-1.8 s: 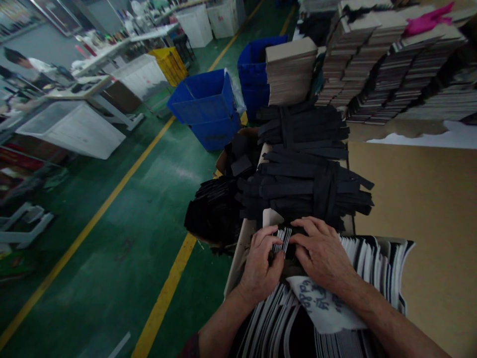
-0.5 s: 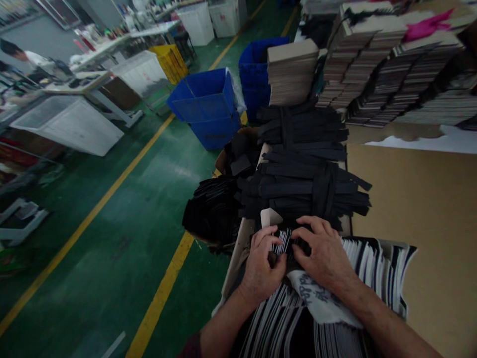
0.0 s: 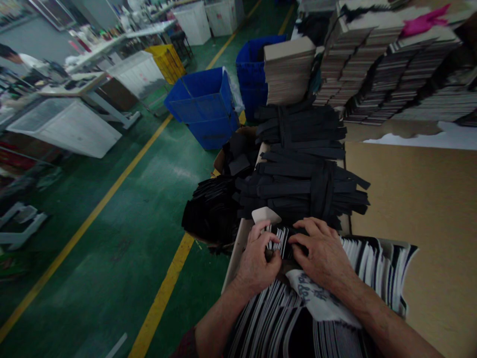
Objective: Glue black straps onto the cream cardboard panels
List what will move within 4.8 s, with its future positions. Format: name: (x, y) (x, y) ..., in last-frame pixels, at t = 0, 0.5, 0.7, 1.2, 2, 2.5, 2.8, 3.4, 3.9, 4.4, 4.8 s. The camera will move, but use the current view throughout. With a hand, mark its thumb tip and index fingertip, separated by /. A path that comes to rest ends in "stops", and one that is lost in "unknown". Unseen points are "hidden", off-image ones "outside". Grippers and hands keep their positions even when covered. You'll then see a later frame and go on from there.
right hand: (298, 245)/(290, 246) (295, 243)/(288, 245) (290, 240)/(289, 245) (291, 240)/(282, 236) (293, 242)/(284, 246) (287, 240)/(288, 241) (289, 242)/(285, 242) (288, 241)/(283, 242) (288, 240)/(287, 236) (288, 240)/(284, 239) (288, 240)/(280, 239)

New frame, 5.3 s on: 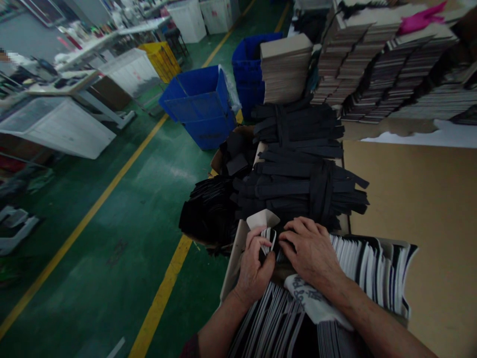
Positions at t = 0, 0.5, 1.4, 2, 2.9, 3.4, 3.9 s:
thin cream cardboard piece: (262, 219) (262, 219) (262, 219) (266, 223) (272, 229) (277, 215) (277, 217)
left hand: (267, 253)/(271, 248) (270, 256)/(273, 251) (269, 258)/(271, 249) (278, 264)/(254, 234) (270, 246)/(272, 245) (274, 223)/(275, 235) (276, 224)/(281, 232)
right hand: (283, 239)/(280, 241) (276, 236)/(282, 243) (282, 239)/(270, 228) (285, 244)/(281, 247) (286, 246)/(281, 248) (290, 243)/(284, 251) (293, 245)/(286, 253)

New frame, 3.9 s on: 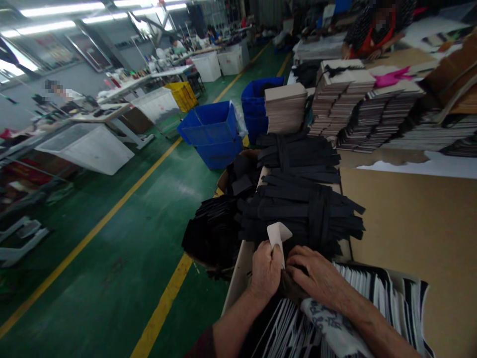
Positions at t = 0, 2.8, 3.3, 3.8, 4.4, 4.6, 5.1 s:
tied bundle of black and white panels: (332, 320) (332, 320) (332, 320) (332, 320) (332, 320) (332, 320) (363, 338)
thin cream cardboard piece: (278, 239) (201, 261) (213, 245) hidden hidden hidden hidden
left hand: (277, 246)/(282, 254) (194, 259)/(192, 262) (200, 243)/(201, 245) (216, 254)/(220, 259) (303, 342)/(284, 271) (299, 332)/(285, 269) (311, 326)/(290, 263)

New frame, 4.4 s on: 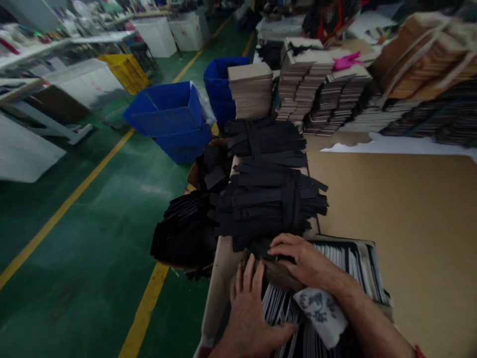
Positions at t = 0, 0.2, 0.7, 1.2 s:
tied bundle of black and white panels: (306, 308) (306, 308) (322, 304) (331, 314)
left hand: (285, 324)/(262, 261) (281, 315)/(264, 259) (291, 305)/(268, 252) (295, 307)/(274, 263)
right hand: (283, 257)/(269, 254) (365, 253)/(359, 241) (376, 308)/(363, 295) (378, 309)/(361, 294)

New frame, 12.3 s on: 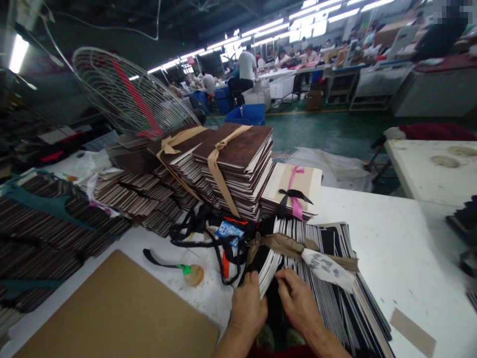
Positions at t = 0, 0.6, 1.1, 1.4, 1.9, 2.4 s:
left hand: (259, 295)/(258, 276) (245, 285)/(249, 274) (249, 290)/(254, 273) (257, 318)/(262, 294) (253, 313)/(259, 292) (253, 307)/(258, 290)
right hand: (281, 280)/(274, 280) (285, 249)/(277, 235) (280, 241)/(282, 232) (275, 250)/(276, 242) (280, 249)/(276, 248) (278, 233)/(278, 234)

